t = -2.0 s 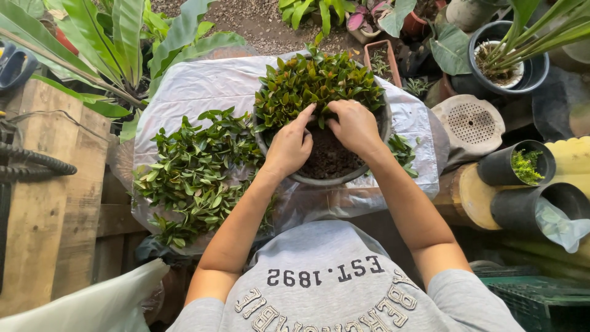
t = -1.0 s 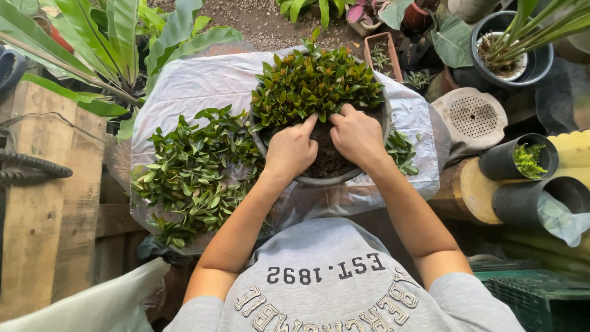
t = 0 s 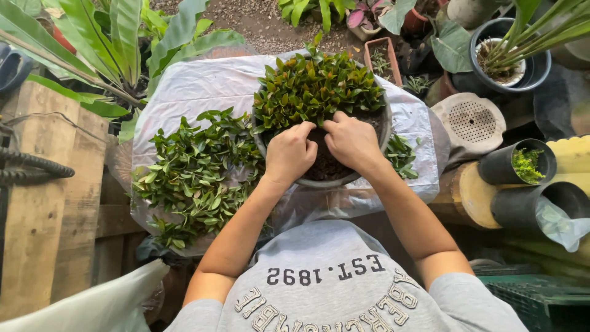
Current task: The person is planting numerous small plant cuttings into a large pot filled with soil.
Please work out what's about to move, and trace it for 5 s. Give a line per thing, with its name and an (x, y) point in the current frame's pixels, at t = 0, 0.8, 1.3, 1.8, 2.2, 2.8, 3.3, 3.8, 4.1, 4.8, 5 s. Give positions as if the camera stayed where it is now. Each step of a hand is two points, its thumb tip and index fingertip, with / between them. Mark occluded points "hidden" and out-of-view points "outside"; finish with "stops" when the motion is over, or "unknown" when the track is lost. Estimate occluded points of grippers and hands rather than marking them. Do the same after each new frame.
bushy green leafy cutting: hidden hidden hidden hidden hidden hidden hidden hidden (229, 156) (281, 132) (292, 130)
left hand: (311, 140)/(313, 127) (319, 142)/(313, 138) (317, 142)/(312, 137) (314, 147)/(312, 135) (314, 145)/(312, 141) (317, 146)/(313, 136) (313, 151)/(311, 148) (229, 159)/(231, 141) (235, 156)/(233, 154) (283, 142)/(280, 138) (295, 140)/(291, 134)
right hand: (329, 135)/(331, 132) (335, 132)/(336, 129) (333, 134)/(336, 133) (337, 136)/(331, 130) (334, 137)/(329, 133) (332, 138)/(326, 132) (330, 141)/(325, 133) (297, 155)/(293, 149) (297, 156)/(293, 149) (296, 153)/(295, 141) (307, 144)/(308, 136)

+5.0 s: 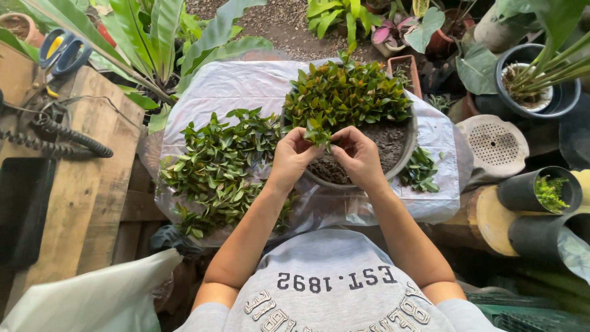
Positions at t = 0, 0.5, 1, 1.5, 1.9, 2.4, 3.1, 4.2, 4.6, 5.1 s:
bushy green leafy cutting: (318, 134) (333, 131) (311, 111) (313, 123) (290, 115) (340, 123) (361, 129) (394, 109) (384, 106) (378, 107)
left hand: (320, 143)/(317, 137) (337, 137)/(337, 130) (321, 114)/(320, 111) (326, 123)/(325, 122) (313, 116)/(313, 115) (344, 140)/(342, 133) (350, 148)/(345, 140) (353, 134)/(370, 104) (353, 133)/(367, 96) (353, 134)/(367, 97)
right hand: (331, 148)/(332, 141) (343, 140)/(345, 135) (352, 136)/(352, 133) (337, 130)/(342, 125) (394, 135)/(396, 133) (423, 153)/(423, 147) (354, 151)/(359, 135) (390, 121)/(395, 114) (381, 113)/(388, 108) (376, 115)/(380, 107)

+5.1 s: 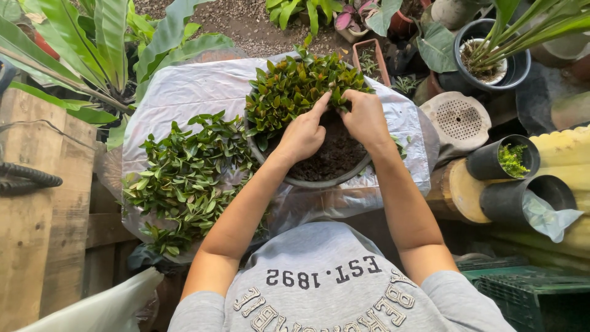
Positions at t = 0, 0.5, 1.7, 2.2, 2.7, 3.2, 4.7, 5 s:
left hand: (318, 128)/(327, 89) (319, 128)/(328, 92) (320, 132)/(331, 103) (319, 132)/(331, 104) (319, 132)/(331, 107) (327, 138)/(325, 125) (325, 137)/(324, 131) (327, 134)/(324, 132)
right hand: (338, 107)/(341, 98) (338, 108)/(341, 100) (343, 125)/(341, 121) (337, 129)/(333, 122) (344, 129)/(338, 123) (342, 129)/(342, 127) stops

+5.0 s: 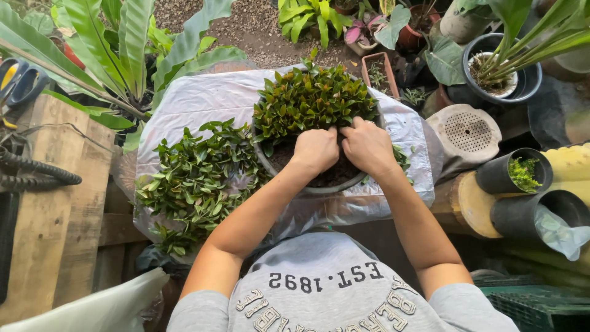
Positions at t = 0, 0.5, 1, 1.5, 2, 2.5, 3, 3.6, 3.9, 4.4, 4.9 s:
slender green leafy cutting: hidden hidden hidden hidden (213, 127) (199, 142) (269, 140) (296, 115) (293, 115) (297, 119) (282, 117)
left hand: (332, 141)/(329, 139) (320, 167)/(316, 146) (310, 173)/(308, 164) (255, 149)/(248, 151) (220, 139)/(220, 133) (213, 134)/(210, 135) (256, 133)/(261, 135) (301, 139)/(299, 128) (302, 133)/(302, 132) (300, 124)/(303, 123) (297, 125)/(295, 127)
right hand: (346, 139)/(344, 135) (338, 148)/(332, 136) (326, 145)/(324, 139) (311, 155)/(305, 149) (298, 159)/(308, 160) (300, 161)/(301, 156) (292, 158)/(290, 144) (306, 146)/(309, 141) (309, 146)/(310, 137) (317, 139)/(317, 134) (315, 145)/(310, 140)

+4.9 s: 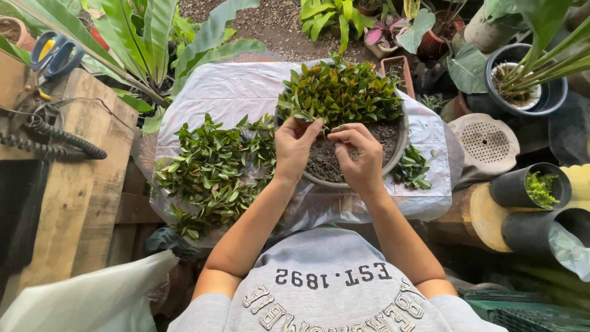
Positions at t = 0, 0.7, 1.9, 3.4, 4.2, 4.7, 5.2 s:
slender green leafy cutting: (303, 111) (287, 111) (346, 129) (305, 122) (302, 121) stops
left hand: (318, 121)/(315, 122) (304, 111)/(304, 117) (337, 153)/(335, 146) (280, 135)/(295, 111) stops
right hand: (335, 141)/(331, 136) (354, 139)/(356, 138) (404, 149)/(404, 142) (304, 134)/(307, 123) (306, 133)/(302, 123) (305, 133)/(302, 124) (309, 136)/(305, 131)

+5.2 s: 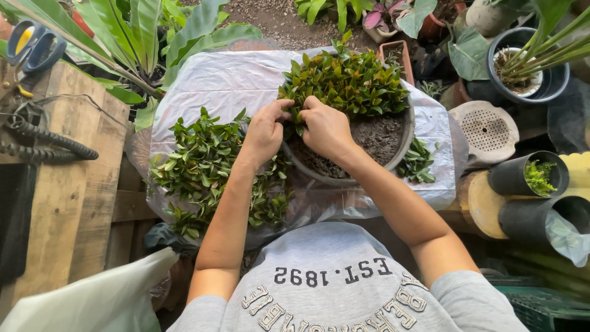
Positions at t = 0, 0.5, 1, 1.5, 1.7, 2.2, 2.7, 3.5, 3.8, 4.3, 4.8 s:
left hand: (275, 124)/(290, 101) (294, 122)/(291, 107) (291, 120)/(290, 110) (293, 120)/(292, 110) (295, 120)/(292, 109) (288, 132)/(293, 115) (287, 135)/(293, 116) (271, 134)/(279, 119) (270, 138)/(277, 123) (270, 144)/(275, 131) (290, 162)/(292, 153)
right hand: (308, 128)/(304, 123) (308, 131)/(307, 120) (310, 147)/(305, 143) (304, 151)/(303, 148) (305, 150)/(307, 146) (312, 147)/(311, 142) (311, 147)/(310, 144) (302, 150)/(306, 147) (307, 152)/(307, 148) (302, 150)/(300, 145) (312, 150)/(307, 143)

